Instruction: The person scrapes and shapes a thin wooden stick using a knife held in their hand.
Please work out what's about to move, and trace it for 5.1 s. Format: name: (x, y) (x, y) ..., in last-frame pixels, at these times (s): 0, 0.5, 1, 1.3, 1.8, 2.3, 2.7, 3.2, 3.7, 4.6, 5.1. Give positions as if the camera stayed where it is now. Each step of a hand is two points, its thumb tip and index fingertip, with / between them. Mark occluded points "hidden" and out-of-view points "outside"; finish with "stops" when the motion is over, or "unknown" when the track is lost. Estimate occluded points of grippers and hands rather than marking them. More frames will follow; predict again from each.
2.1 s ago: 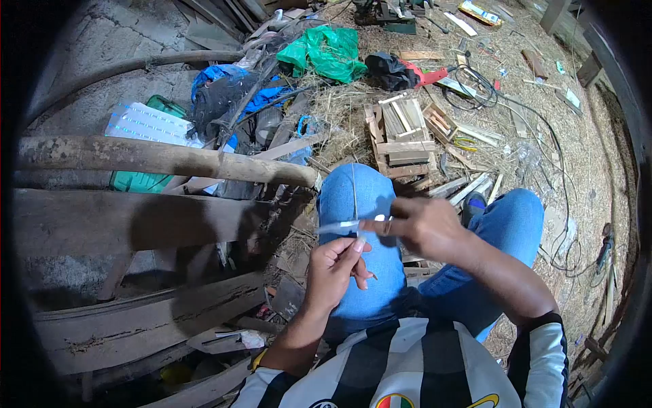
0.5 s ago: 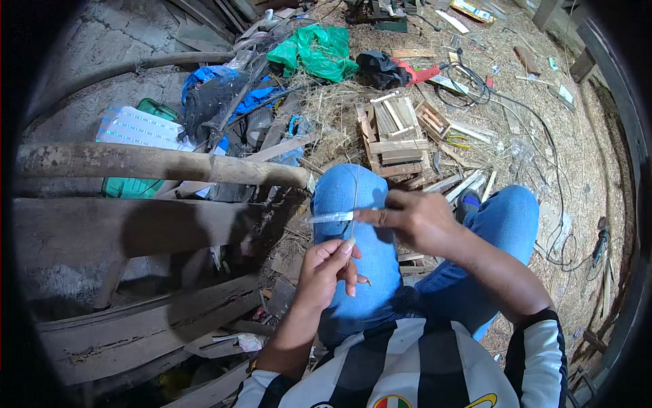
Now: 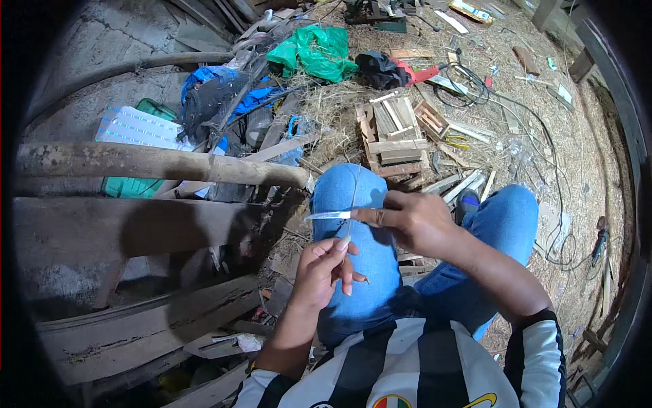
small steel knife: (347, 215) (347, 218) (348, 218) (347, 217) (345, 222) (353, 204) (349, 211) (360, 187) (356, 192) stops
right hand: (391, 227)/(358, 212) (392, 234)/(356, 216) (397, 234)/(358, 217) (390, 230)/(358, 216) (386, 233)/(355, 221) (393, 217)/(363, 204) (391, 228)/(358, 214) (405, 203)/(372, 186) (400, 207)/(368, 191) (394, 210)/(367, 191) (391, 213)/(365, 196)

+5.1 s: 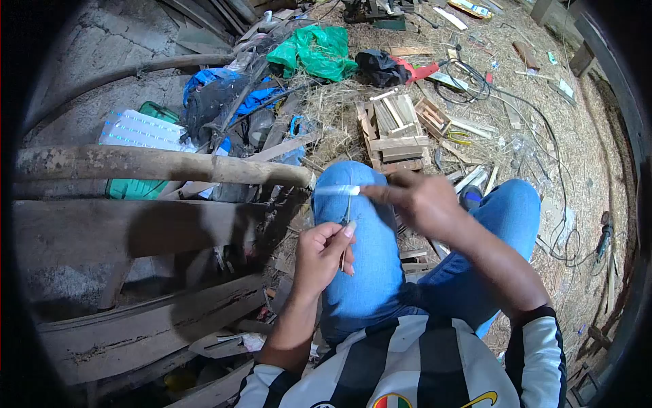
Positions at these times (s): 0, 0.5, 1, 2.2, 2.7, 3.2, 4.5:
small steel knife: (354, 191) (352, 204) (354, 194) (351, 196) (353, 185) (362, 179) (351, 192)
thin wooden stick: (348, 217) (350, 219) (349, 222) (345, 228) (344, 223) (343, 225) (339, 228)
left hand: (351, 229)/(353, 243) (353, 226)/(355, 240) (353, 229)/(354, 244) (348, 234)/(349, 252) (345, 228)/(348, 247) (341, 231)/(346, 251) (338, 220)/(348, 238)
right hand: (391, 209)/(365, 192) (390, 221)/(361, 205) (393, 209)/(365, 194) (396, 208)/(363, 195) (391, 200)/(364, 183) (393, 194)/(374, 179) (391, 211)/(362, 194)

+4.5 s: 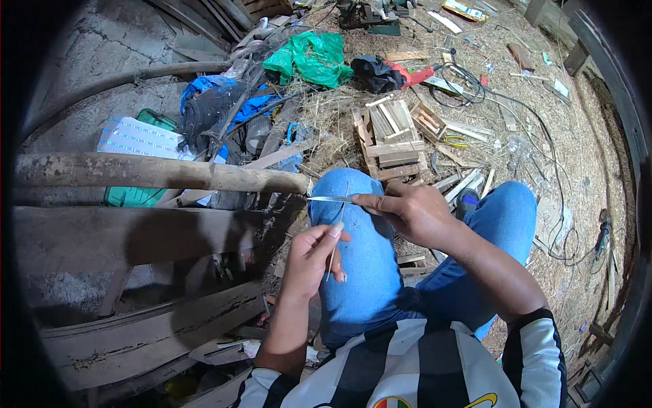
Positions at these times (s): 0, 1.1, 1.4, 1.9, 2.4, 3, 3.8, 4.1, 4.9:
small steel knife: (347, 199) (356, 196) (376, 171) (352, 202) (351, 203) (374, 174) (354, 153) (352, 189) (357, 193)
thin wooden stick: (336, 235) (338, 238) (338, 240) (341, 238) (341, 239) (340, 243) (351, 237) (353, 246) (364, 250)
left hand: (335, 227)/(346, 245) (339, 231)/(344, 251) (337, 236)/(343, 255) (343, 235)/(347, 253) (343, 235)/(348, 253) (342, 242)/(348, 259) (351, 205)/(352, 186) (350, 204)/(343, 167) (356, 216)/(350, 177)
right hand: (387, 217)/(358, 201) (392, 208)/(367, 194) (407, 185)/(388, 171) (394, 214)/(363, 198) (394, 214)/(365, 199) (400, 192)/(386, 178) (361, 170)/(358, 161) (376, 192)/(374, 176) (380, 195)/(376, 180)

